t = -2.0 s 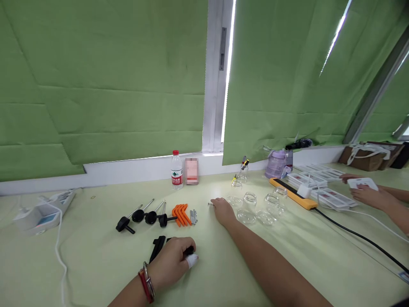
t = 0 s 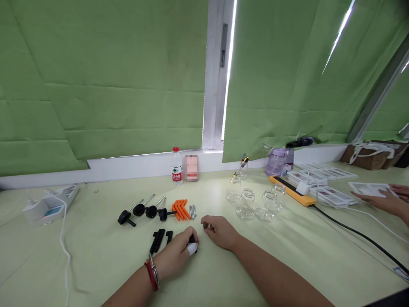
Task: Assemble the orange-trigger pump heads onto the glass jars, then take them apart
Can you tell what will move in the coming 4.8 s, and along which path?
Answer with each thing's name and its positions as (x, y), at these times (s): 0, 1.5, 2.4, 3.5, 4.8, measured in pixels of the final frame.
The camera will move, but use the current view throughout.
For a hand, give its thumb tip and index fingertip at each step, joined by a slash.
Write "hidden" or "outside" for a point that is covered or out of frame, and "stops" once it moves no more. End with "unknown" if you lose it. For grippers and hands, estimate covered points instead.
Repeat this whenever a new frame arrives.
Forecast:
black plastic pump body: (192, 240) (192, 238) (196, 233) stops
small metal spring: hidden (200, 220) (200, 209) (200, 209) (198, 223)
left hand: (195, 245)/(198, 245) (196, 249)/(197, 233) (198, 243)/(201, 235) (198, 245)/(202, 239) (199, 245)/(203, 240)
right hand: (210, 230)/(201, 225) (204, 227)/(200, 228) (201, 224)/(196, 230) (209, 219)/(201, 214) (202, 224)/(199, 223)

